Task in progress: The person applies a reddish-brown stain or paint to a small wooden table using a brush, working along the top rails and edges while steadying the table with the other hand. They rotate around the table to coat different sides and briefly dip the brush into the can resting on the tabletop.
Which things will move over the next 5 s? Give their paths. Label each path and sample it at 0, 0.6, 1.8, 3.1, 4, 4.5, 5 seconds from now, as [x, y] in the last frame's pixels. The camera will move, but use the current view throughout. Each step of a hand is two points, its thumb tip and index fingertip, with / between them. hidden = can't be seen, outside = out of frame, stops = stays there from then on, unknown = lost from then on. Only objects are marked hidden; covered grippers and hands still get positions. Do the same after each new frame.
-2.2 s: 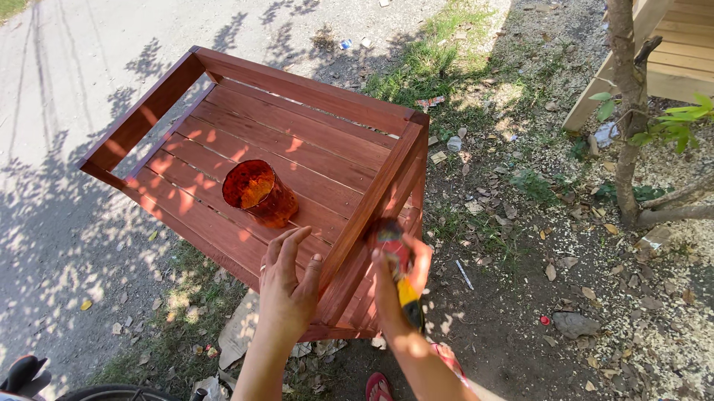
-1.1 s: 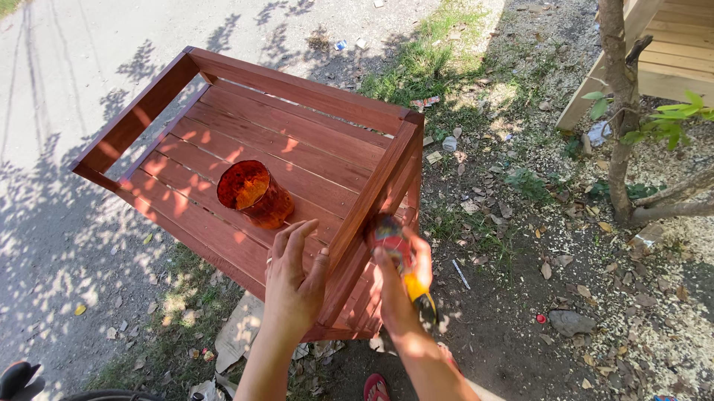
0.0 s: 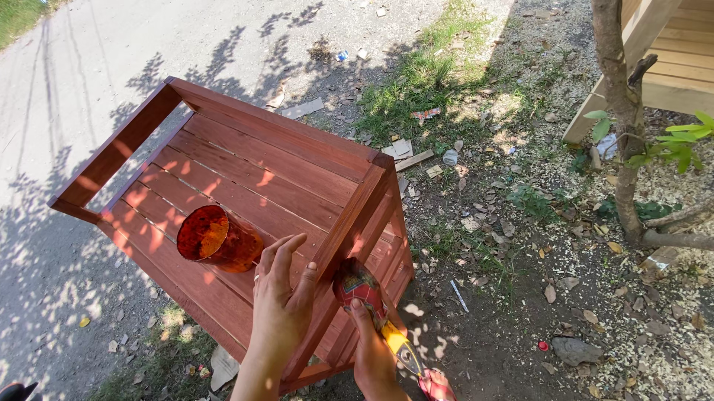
paintbrush with yellow and black handle: [377, 317] [391, 291] [408, 242] [431, 207] [429, 209] [437, 195] [440, 197]
left hand: [311, 266]/[301, 238] [314, 263]/[304, 233] [339, 254]/[329, 224] [356, 239]/[343, 217] [359, 238]/[345, 212] [357, 235]/[343, 211] [353, 241]/[340, 216]
right hand: [362, 282]/[364, 266] [372, 269]/[391, 253] [383, 241]/[382, 215] [411, 198]/[428, 187] [409, 203]/[422, 179] [413, 195]/[426, 171] [419, 190]/[433, 169]

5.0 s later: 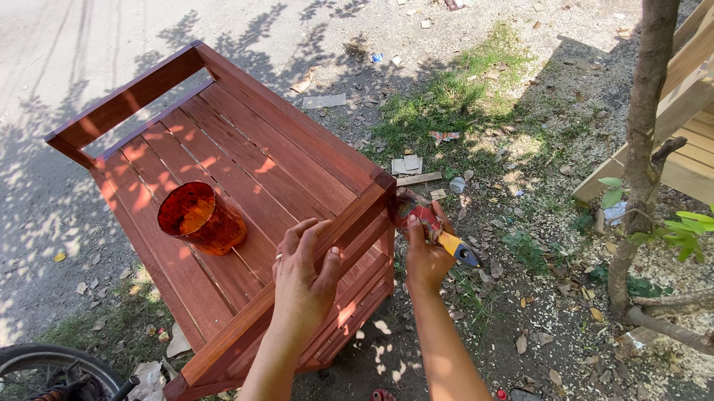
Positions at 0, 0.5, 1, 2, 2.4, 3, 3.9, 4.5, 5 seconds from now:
paintbrush with yellow and black handle: [433, 228] [430, 237] [435, 234] [434, 234] [434, 243] [425, 255] [425, 246] [456, 203] [381, 301]
left hand: [334, 252]/[328, 224] [345, 250]/[339, 222] [345, 251]/[339, 223] [333, 251]/[325, 225] [337, 249]/[329, 223] [336, 250]/[328, 224] [334, 248]/[327, 220] [308, 251]/[300, 226] [301, 252]/[292, 225]
right hand: [414, 216]/[434, 199] [412, 221]/[431, 208] [418, 222]/[434, 211] [420, 220]/[439, 206] [418, 228]/[437, 213] [412, 241]/[432, 226] [410, 234]/[414, 214] [429, 198]/[434, 184] [363, 286]/[373, 257]

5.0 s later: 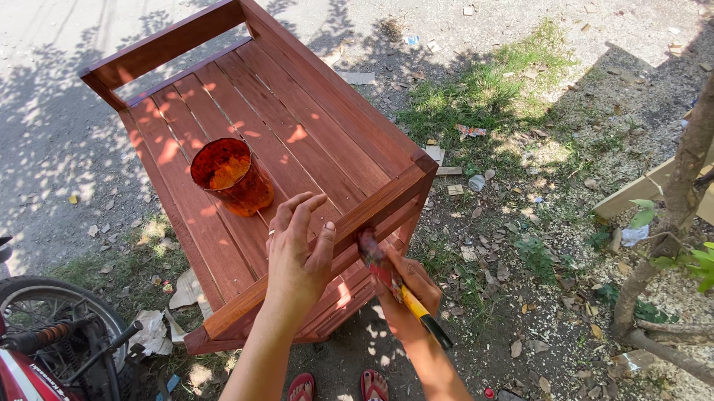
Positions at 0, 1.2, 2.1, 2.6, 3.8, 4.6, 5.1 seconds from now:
paintbrush with yellow and black handle: [398, 286] [348, 318] [300, 250] [434, 152] [210, 346] [324, 305] [434, 237]
left hand: [328, 226]/[322, 197] [256, 268]/[254, 238] [163, 285]/[179, 258] [235, 264]/[244, 239] [159, 269]/[169, 244] [190, 282]/[199, 260] [216, 268]/[222, 246]
right hand: [381, 268]/[395, 242] [325, 297]/[346, 287] [281, 263]/[291, 254] [405, 160]/[417, 149] [235, 338]/[221, 309] [313, 300]/[320, 287] [405, 228]/[413, 224]

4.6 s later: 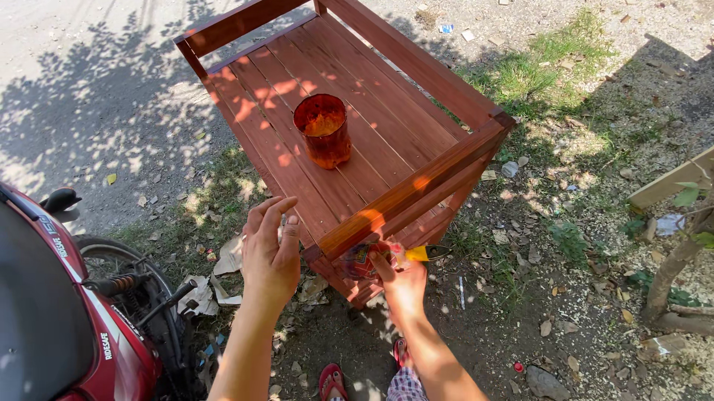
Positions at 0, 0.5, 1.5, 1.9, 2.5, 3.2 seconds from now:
paintbrush with yellow and black handle: [388, 257] [496, 197] [373, 288] [381, 277] [389, 274] [445, 235]
left hand: [290, 218]/[294, 202] [312, 208]/[313, 191] [299, 217]/[301, 197] stops
right hand: [379, 252]/[384, 242] [468, 189]/[475, 185] [355, 261]/[368, 254] [365, 254]/[380, 248] [369, 255]/[373, 247] [417, 226]/[429, 214]

